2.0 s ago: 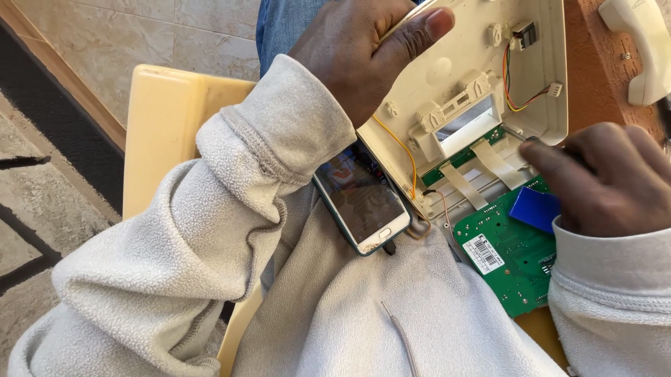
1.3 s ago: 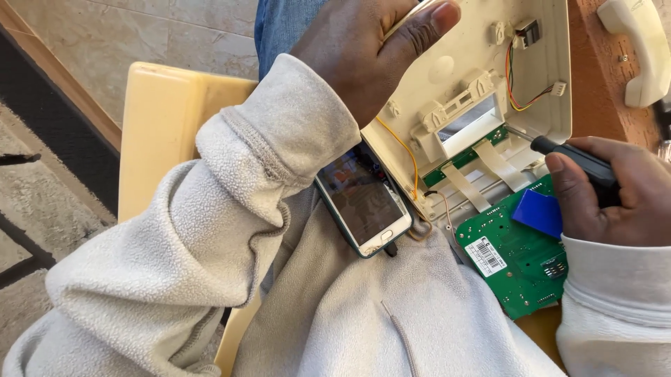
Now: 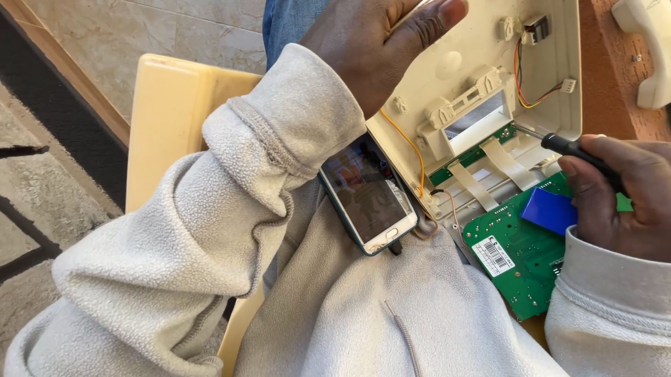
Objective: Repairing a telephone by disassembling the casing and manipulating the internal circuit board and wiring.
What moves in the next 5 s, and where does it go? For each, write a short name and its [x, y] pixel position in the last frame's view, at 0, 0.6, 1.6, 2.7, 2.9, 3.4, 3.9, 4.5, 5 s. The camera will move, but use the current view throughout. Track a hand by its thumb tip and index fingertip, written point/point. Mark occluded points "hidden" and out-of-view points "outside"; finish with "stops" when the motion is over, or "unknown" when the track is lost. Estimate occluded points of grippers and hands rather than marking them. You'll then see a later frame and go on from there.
black-handled screwdriver: [571, 150] [569, 151] [455, 188] [606, 144] [601, 146] [598, 147] [587, 154] [581, 156] [581, 155]
cream plastic telephone casing: [475, 89] [481, 85] [482, 88] [497, 89] [501, 89] [498, 89] [497, 93] [489, 91] [483, 92]
left hand: [461, 9]/[438, 40] [462, 4]/[398, 42] [467, 3]/[396, 39] [477, 11]/[405, 44] [482, 22]/[416, 55] [435, 5]/[433, 36] [455, 27]/[391, 67] [436, 22]/[396, 62] [436, 24]/[405, 63]
right hand: [571, 155]/[589, 139] [552, 152]/[573, 132] [475, 183]/[444, 184] [605, 153]/[650, 132] [594, 158]/[641, 135] [589, 160]/[635, 141] [582, 163]/[616, 143] [575, 168]/[590, 134] [587, 166]/[602, 140]

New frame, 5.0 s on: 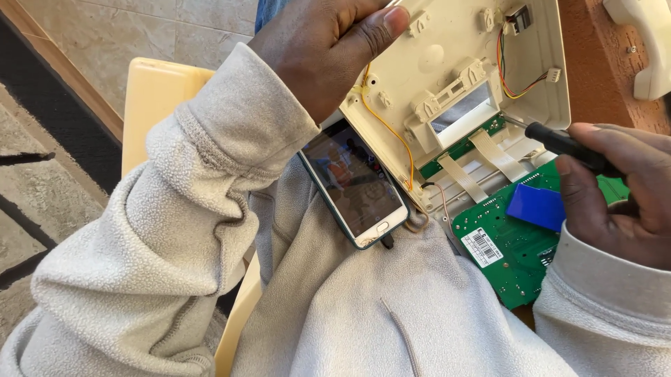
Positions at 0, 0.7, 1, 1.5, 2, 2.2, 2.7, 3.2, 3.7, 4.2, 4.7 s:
black-handled screwdriver: [561, 143] [543, 139] [566, 138] [566, 143] [561, 142] [566, 149] [566, 148] [568, 147] [567, 145] [562, 146] [571, 143]
left hand: [407, 18]/[382, 57] [404, 16]/[369, 51] [405, 15]/[372, 55] [405, 15]/[383, 50] [405, 18]/[379, 53] [404, 19]/[374, 55] [405, 19]/[372, 55] [405, 20]/[372, 56] [404, 19]/[379, 57] [405, 22]/[382, 50] [406, 20]/[374, 55]
right hand: [567, 154]/[580, 128] [564, 157]/[551, 127] [577, 146]/[613, 130] [584, 157]/[596, 143] [579, 159]/[588, 140] [573, 174]/[603, 137] [576, 163]/[610, 140] [585, 167]/[604, 151] [581, 173]/[615, 141] [586, 169]/[595, 137] [585, 182]/[609, 134]

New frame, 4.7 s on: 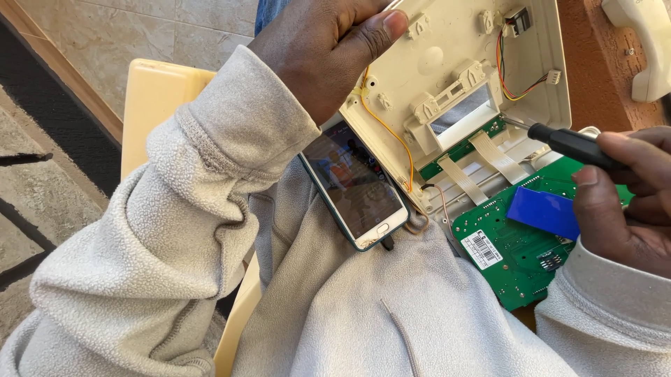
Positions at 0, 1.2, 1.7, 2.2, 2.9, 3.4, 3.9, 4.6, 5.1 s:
black-handled screwdriver: [569, 143] hidden hidden hidden hidden hidden hidden [584, 157] [563, 167]

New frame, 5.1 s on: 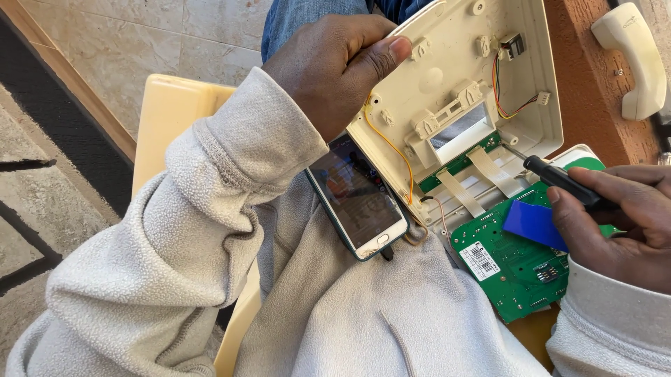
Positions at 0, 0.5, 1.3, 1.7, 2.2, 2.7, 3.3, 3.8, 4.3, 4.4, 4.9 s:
black-handled screwdriver: [558, 179] [562, 177] [555, 159] [551, 167] [547, 169] [538, 175] [551, 169] stops
left hand: [410, 45]/[383, 79] [409, 43]/[379, 78] [404, 40]/[369, 75] [406, 45]/[372, 76] [404, 41]/[365, 73] [403, 45]/[372, 77] stops
right hand: [556, 190]/[580, 164] [559, 181]/[584, 167] [563, 160]/[556, 159] [545, 174]/[583, 161] [552, 184]/[569, 159] [545, 213]/[570, 177] [569, 206]/[572, 188] [579, 203]/[578, 174] [567, 192]/[609, 166] [569, 195]/[591, 163] [572, 194]/[582, 175]

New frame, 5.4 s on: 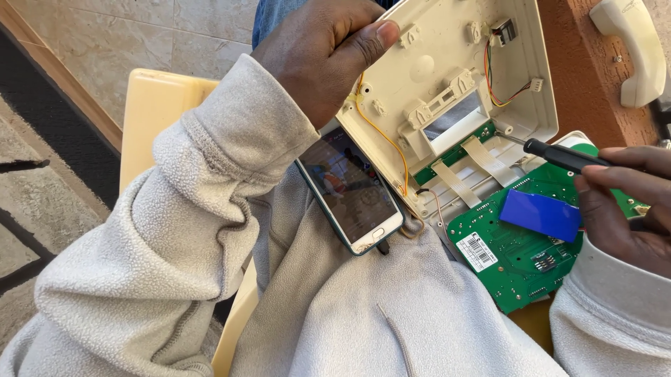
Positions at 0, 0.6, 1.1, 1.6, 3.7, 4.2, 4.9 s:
cream plastic telephone casing: [449, 90] [449, 90] [451, 90] [450, 91] [450, 95] [462, 90] [466, 90]
left hand: [398, 31]/[364, 64] [397, 30]/[365, 65] [400, 27]/[364, 64] [398, 31]/[367, 64] [368, 41]/[346, 60] [389, 37]/[353, 61] [405, 26]/[389, 60]
right hand: [584, 184]/[598, 168] [574, 180]/[596, 173] [595, 179]/[606, 160] [583, 184]/[621, 157] unknown

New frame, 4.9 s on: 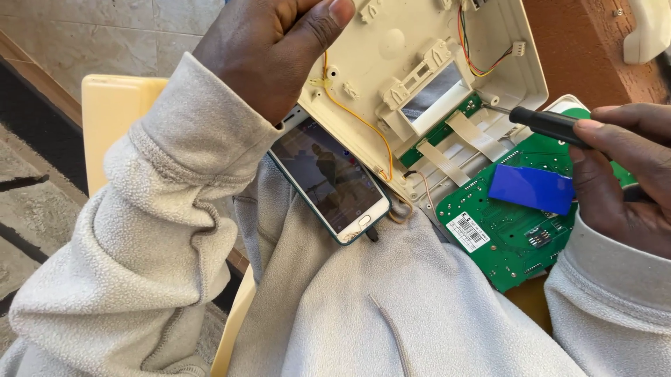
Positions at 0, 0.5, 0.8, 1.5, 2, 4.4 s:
left hand: [346, 6]/[338, 44] [346, 6]/[331, 45] [347, 5]/[344, 40] [347, 7]/[337, 40] [347, 9]/[335, 42] [353, 10]/[334, 59]
right hand: [579, 152]/[587, 127] [569, 151]/[592, 121] [550, 154]/[581, 127] [579, 143]/[581, 123] [559, 148]/[599, 108] [666, 246]/[660, 213]

